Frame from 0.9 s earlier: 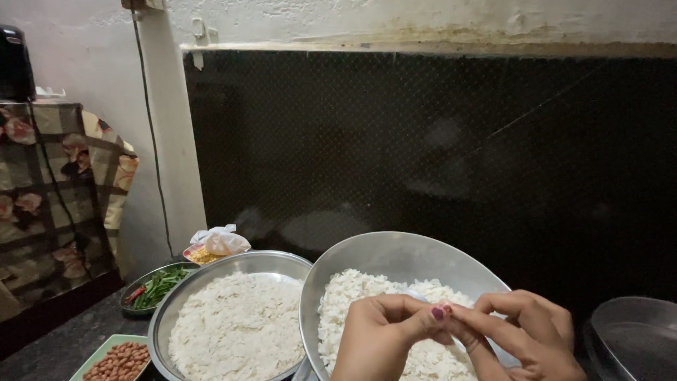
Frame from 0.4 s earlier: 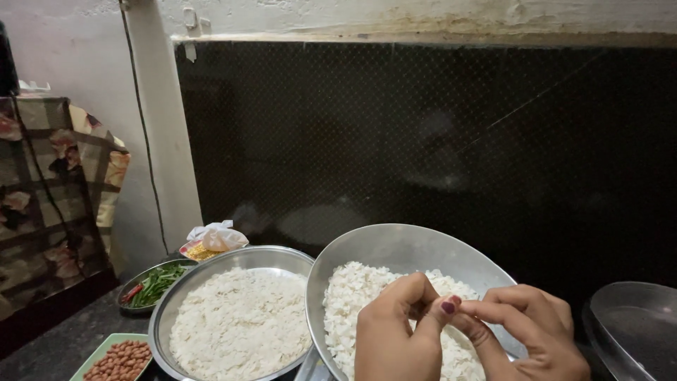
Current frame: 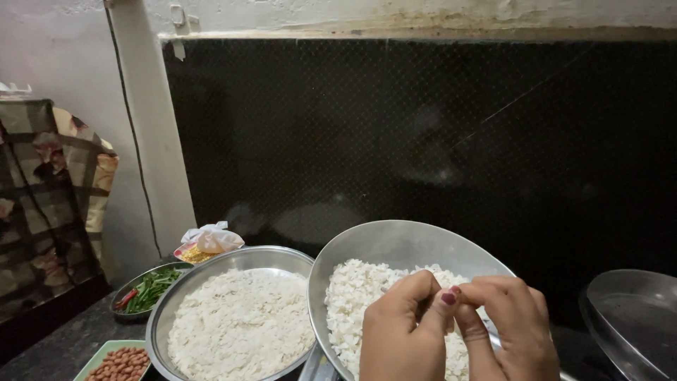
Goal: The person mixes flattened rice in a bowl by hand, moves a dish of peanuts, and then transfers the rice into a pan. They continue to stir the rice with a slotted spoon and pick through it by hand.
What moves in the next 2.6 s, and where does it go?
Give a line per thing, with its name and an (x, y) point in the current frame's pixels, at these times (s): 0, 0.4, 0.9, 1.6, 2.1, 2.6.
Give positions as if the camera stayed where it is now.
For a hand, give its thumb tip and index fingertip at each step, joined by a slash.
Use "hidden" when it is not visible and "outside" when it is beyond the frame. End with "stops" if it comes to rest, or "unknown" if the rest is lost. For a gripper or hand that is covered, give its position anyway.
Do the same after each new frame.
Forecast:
left hand: (450, 291)/(439, 318) (449, 291)/(439, 323) (456, 309)/(452, 303) (463, 284)/(452, 246) (493, 313)/(453, 251) (488, 312)/(455, 268)
right hand: (458, 305)/(454, 296) (455, 304)/(450, 312) (475, 316)/(480, 310) (496, 293)/(463, 293) (446, 326)/(451, 297) (441, 323)/(446, 295)

